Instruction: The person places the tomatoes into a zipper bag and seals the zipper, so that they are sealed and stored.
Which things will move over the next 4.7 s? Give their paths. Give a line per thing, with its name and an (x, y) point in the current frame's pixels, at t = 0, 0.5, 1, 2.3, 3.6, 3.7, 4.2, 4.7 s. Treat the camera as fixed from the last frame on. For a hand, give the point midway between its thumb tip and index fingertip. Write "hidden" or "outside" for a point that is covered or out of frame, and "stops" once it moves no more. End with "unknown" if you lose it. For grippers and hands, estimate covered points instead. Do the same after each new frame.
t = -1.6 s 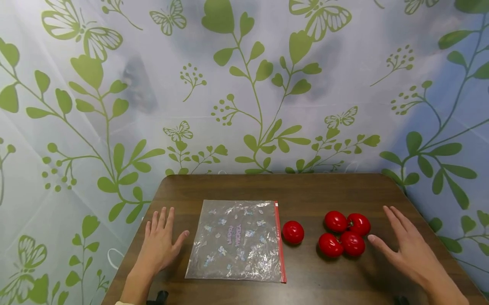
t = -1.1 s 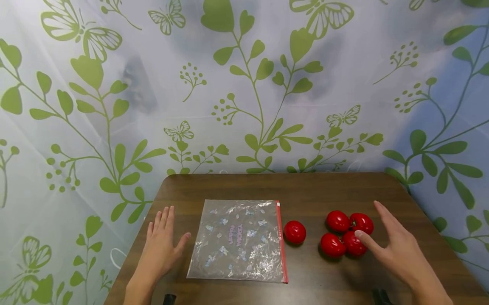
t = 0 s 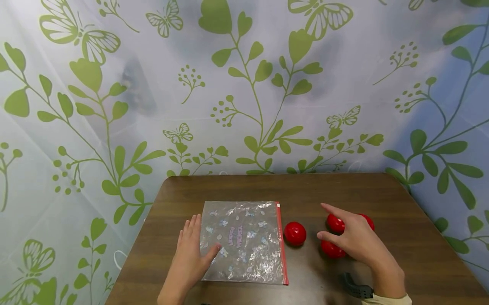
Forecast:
clear zipper bag with red seal: (240, 241) (240, 241) (239, 241) (237, 237) (233, 239) (234, 240) (231, 239) (225, 239)
left hand: (212, 232) (223, 238) (230, 248) (230, 246) (224, 247) (223, 247) (222, 247) (217, 246)
right hand: (323, 221) (307, 227) (301, 232) (296, 230) (280, 225) (280, 226) (275, 226) (269, 225)

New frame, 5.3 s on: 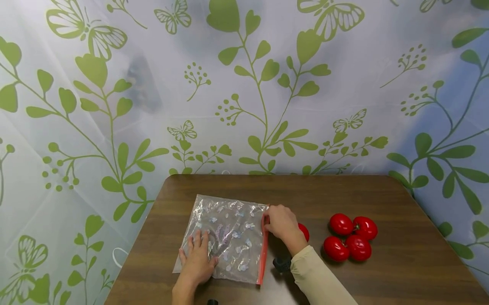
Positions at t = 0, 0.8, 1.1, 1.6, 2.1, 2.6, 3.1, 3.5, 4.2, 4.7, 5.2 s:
left hand: (215, 245) (249, 247) (262, 252) (273, 259) (269, 255) (263, 257) (262, 256) (262, 255) (259, 250) stops

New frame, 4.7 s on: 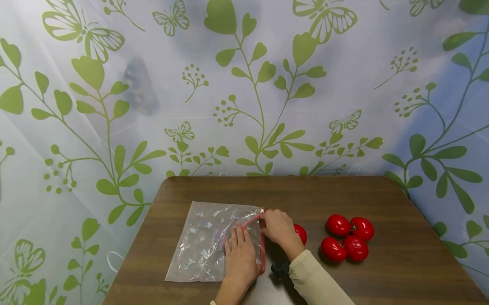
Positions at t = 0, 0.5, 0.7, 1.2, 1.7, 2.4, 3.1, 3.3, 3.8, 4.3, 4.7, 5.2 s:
round red tomato: (300, 233) (300, 233) (300, 233) (300, 233) (300, 233) (300, 233) (295, 235) (291, 234) (289, 227) (282, 223) (273, 224) (266, 229)
right hand: (265, 230) (263, 225) (267, 223) (287, 222) (301, 229) (307, 236) (301, 236) (298, 234) (295, 228) (288, 223) (278, 225) (271, 228)

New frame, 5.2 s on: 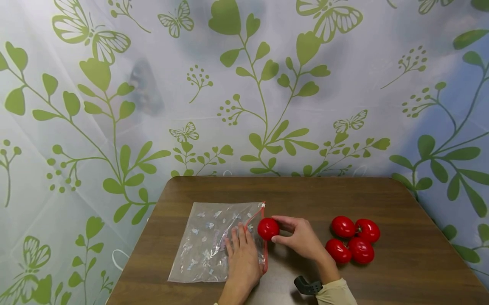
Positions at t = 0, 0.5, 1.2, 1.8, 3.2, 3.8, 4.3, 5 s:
round red tomato: (268, 229) (260, 231) (257, 233) (257, 233) hidden (239, 232) stops
right hand: (275, 229) (266, 231) (262, 234) (263, 233) (260, 233) (255, 238) (258, 235) (290, 229)

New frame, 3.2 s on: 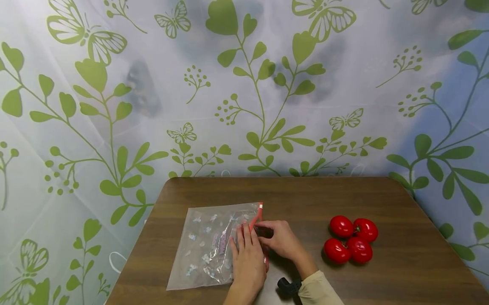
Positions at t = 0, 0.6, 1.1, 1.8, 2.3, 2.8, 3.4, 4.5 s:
right hand: (258, 233) (253, 237) (257, 234) (289, 228) (300, 229) (315, 230) (340, 234) (378, 244)

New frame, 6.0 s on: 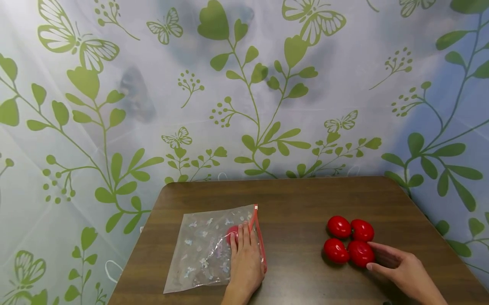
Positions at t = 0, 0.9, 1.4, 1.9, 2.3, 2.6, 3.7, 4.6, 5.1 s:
oval red tomato: (361, 253) (364, 258) (374, 261) (370, 258) (360, 252) (351, 248) (314, 233) (284, 234) (271, 236)
right hand: (373, 255) (379, 259) (388, 261) (384, 258) (373, 252) (363, 247) (325, 232) (294, 232) (280, 234)

